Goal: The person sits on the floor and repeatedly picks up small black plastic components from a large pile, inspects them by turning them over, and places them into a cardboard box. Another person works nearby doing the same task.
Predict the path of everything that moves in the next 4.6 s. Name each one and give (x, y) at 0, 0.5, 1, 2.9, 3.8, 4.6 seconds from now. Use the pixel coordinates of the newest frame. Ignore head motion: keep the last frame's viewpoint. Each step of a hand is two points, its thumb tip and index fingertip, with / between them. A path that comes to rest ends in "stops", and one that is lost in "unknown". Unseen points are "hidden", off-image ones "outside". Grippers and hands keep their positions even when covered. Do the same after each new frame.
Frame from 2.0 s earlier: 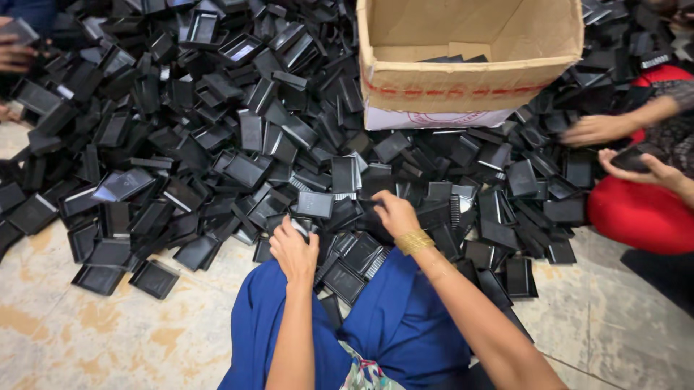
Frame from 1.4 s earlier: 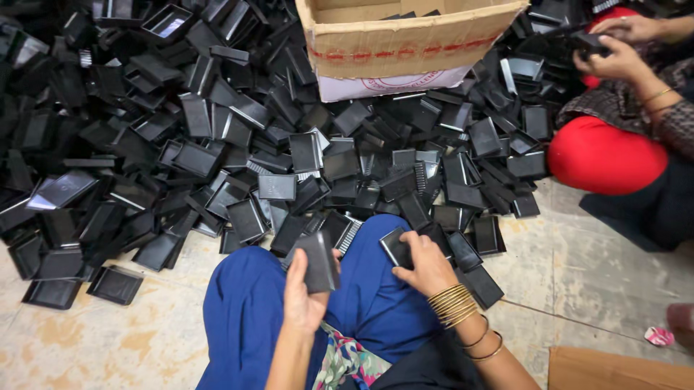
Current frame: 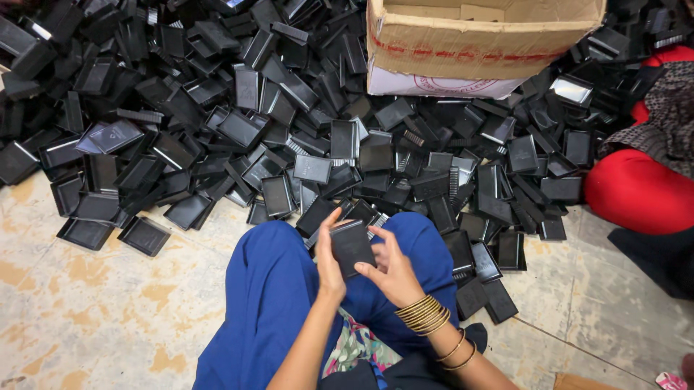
black plastic case half with ribbed edge: (345, 243) (335, 258) outside hidden hidden hidden
black plastic case lid: (355, 250) (340, 264) outside hidden hidden hidden
black plastic case half: hidden hidden hidden hidden (348, 228) (361, 240)
left hand: (319, 230)/(338, 215) (298, 230)/(321, 248) (279, 222)/(298, 209) (338, 175)/(327, 162) (348, 204)/(352, 197) (355, 234)/(362, 212)
right hand: (355, 270)/(364, 232) (345, 283)/(348, 266) (391, 117)/(391, 96) (378, 238)/(376, 203) (377, 264)/(387, 210) (375, 270)/(383, 211)

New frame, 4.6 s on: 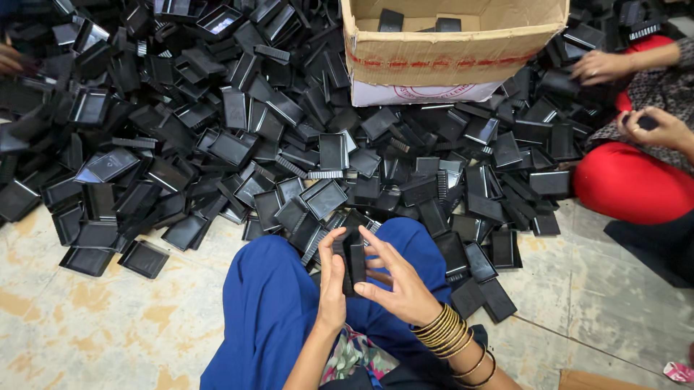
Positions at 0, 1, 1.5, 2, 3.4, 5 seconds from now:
black plastic case half: (343, 260) (344, 263) (348, 260) (369, 288) (413, 246) hidden
black plastic case lid: (357, 260) (358, 263) (366, 255) (393, 244) (360, 262) (367, 277)
left hand: (334, 256)/(342, 231) (337, 267)/(342, 234) (331, 260)/(338, 229) (325, 248)/(341, 233) (335, 254)/(357, 242) (302, 226)/(311, 225)
right hand: (357, 290)/(363, 229) (355, 299)/(363, 233) (366, 291)/(379, 228) (414, 252)/(384, 236) (418, 261)/(419, 237) (634, 266)/(655, 266)

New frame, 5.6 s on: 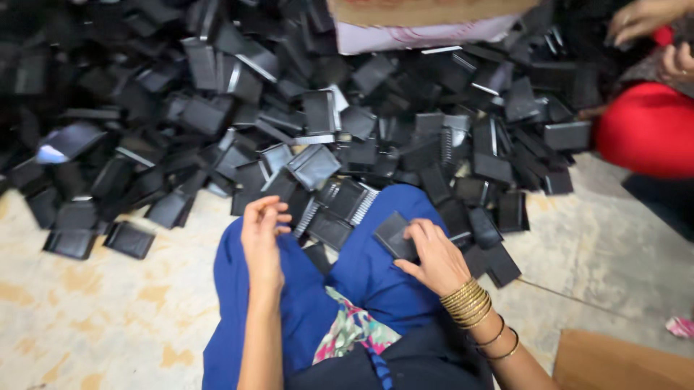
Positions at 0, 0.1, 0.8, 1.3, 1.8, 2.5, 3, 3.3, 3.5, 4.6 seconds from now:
black plastic case lid: (397, 236) (400, 237) (360, 208) (340, 224) (340, 225) (334, 252) (381, 26) outside hidden hidden
black plastic case half with ribbed edge: hidden hidden (313, 225) (324, 227) (321, 229) (325, 256) (366, 25) outside hidden hidden
left hand: (271, 208)/(274, 199) (276, 205)/(272, 199) (288, 223)/(314, 202) (292, 219)/(309, 196) (292, 225)/(310, 198) (277, 220)/(305, 240) (257, 213)/(281, 206) (266, 209)/(288, 208) (279, 202)/(296, 204) (261, 199)/(280, 187)
right hand: (400, 264)/(411, 235) (400, 264)/(410, 235) (358, 250)/(368, 204) (336, 265)/(340, 213) (336, 270)/(338, 219) (334, 281)/(333, 251) (388, 114)/(393, 81) (389, 104)/(394, 84) (391, 118)/(398, 104) (346, 130)/(349, 105)

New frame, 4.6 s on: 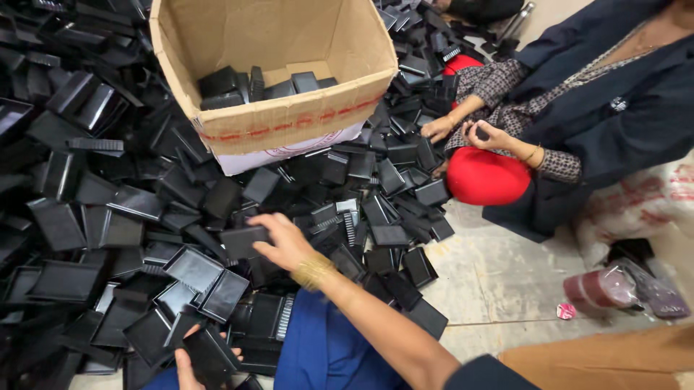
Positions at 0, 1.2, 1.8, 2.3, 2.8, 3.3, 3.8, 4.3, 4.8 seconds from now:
black plastic case half with ribbed edge: (211, 355) (218, 358) (213, 348) (250, 342) (268, 349) (278, 353) (267, 356) stops
black plastic case: (245, 242) (283, 13) hidden hidden hidden hidden hidden hidden hidden
black plastic case lid: hidden hidden (184, 192) (329, 310) (334, 315) (291, 343) (276, 352) (290, 336) (280, 349)
left hand: (174, 352)/(196, 327) (167, 356)/(196, 329) (166, 344)/(195, 322) (219, 334)/(238, 309) (241, 339)/(252, 312) (255, 342)/(269, 312) (245, 346)/(258, 315) stops
right hand: (257, 248)/(255, 223) (243, 177)/(236, 149) (205, 202)/(191, 180) (342, 339)/(325, 302) (352, 340)/(340, 299) (297, 373)/(295, 312) (284, 380)/(275, 320) (299, 354)/(290, 303) (283, 378)/(277, 315)

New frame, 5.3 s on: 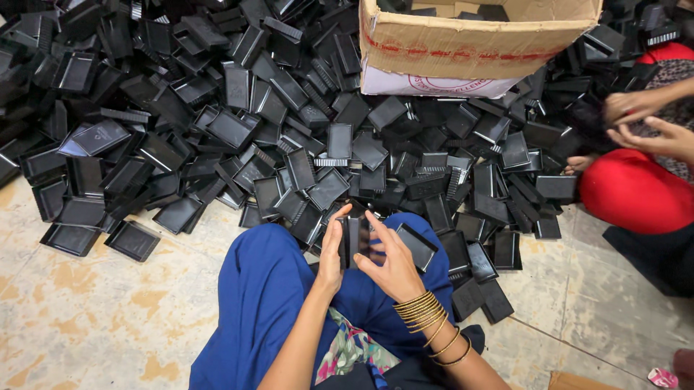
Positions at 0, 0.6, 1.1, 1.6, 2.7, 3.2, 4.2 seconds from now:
black plastic case half with ribbed edge: (346, 242) (349, 239) (332, 262) (401, 73) hidden hidden hidden
black plastic case lid: (360, 239) (356, 241) (336, 265) (406, 75) hidden hidden hidden
black plastic case lid: (415, 245) (415, 245) (415, 245) (415, 245) (421, 237) (418, 242) (368, 234)
black plastic case half with ribbed edge: hidden hidden hidden hidden (332, 229) (358, 236) (356, 239)
left hand: (335, 221)/(349, 207) (331, 223)/(347, 206) (288, 222)/(313, 249) (270, 223)/(290, 211) (311, 213)/(332, 200) (342, 220)/(355, 206) (348, 223)/(361, 210)
right hand: (356, 260)/(369, 212) (349, 259)/(361, 212) (341, 279)/(341, 256) (392, 135)/(393, 128) (416, 257)/(416, 238) (400, 257)/(426, 228) (360, 256)/(372, 212)

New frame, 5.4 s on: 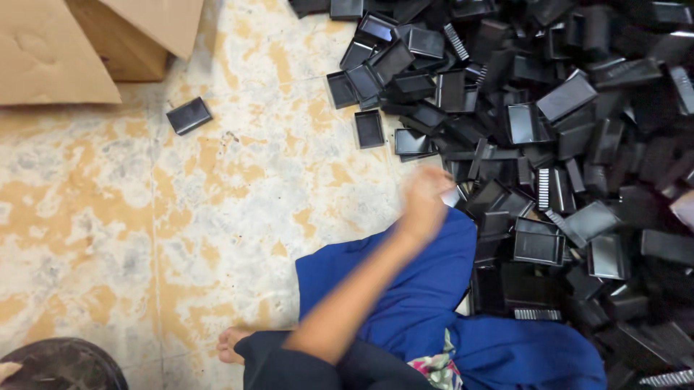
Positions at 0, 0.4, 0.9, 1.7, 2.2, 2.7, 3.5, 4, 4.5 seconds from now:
black plastic case: (189, 115) (206, 101) (257, 161) hidden hidden hidden hidden hidden hidden
bunch of black plastic case halves: (356, 85) (356, 85) (356, 85) (356, 85) (356, 85) (415, 117) hidden hidden hidden
black plastic case half: hidden hidden hidden hidden hidden hidden (404, 138) (620, 237) hidden
left hand: (436, 182)/(434, 178) (220, 111)/(182, 65) (262, 154)/(248, 156) (214, 118)/(214, 114) (355, 91)/(318, 66) (421, 126)/(427, 103) (418, 135)/(394, 133) (614, 252)/(629, 215) (437, 179)/(424, 153)
right hand: (693, 307)/(682, 291) (536, 318)/(540, 308) (535, 316)/(535, 311) (527, 323)/(527, 313) (534, 324)/(534, 317) (532, 315)/(532, 308) (533, 317)/(532, 312) (535, 325)/(536, 320) (533, 325)/(533, 321)

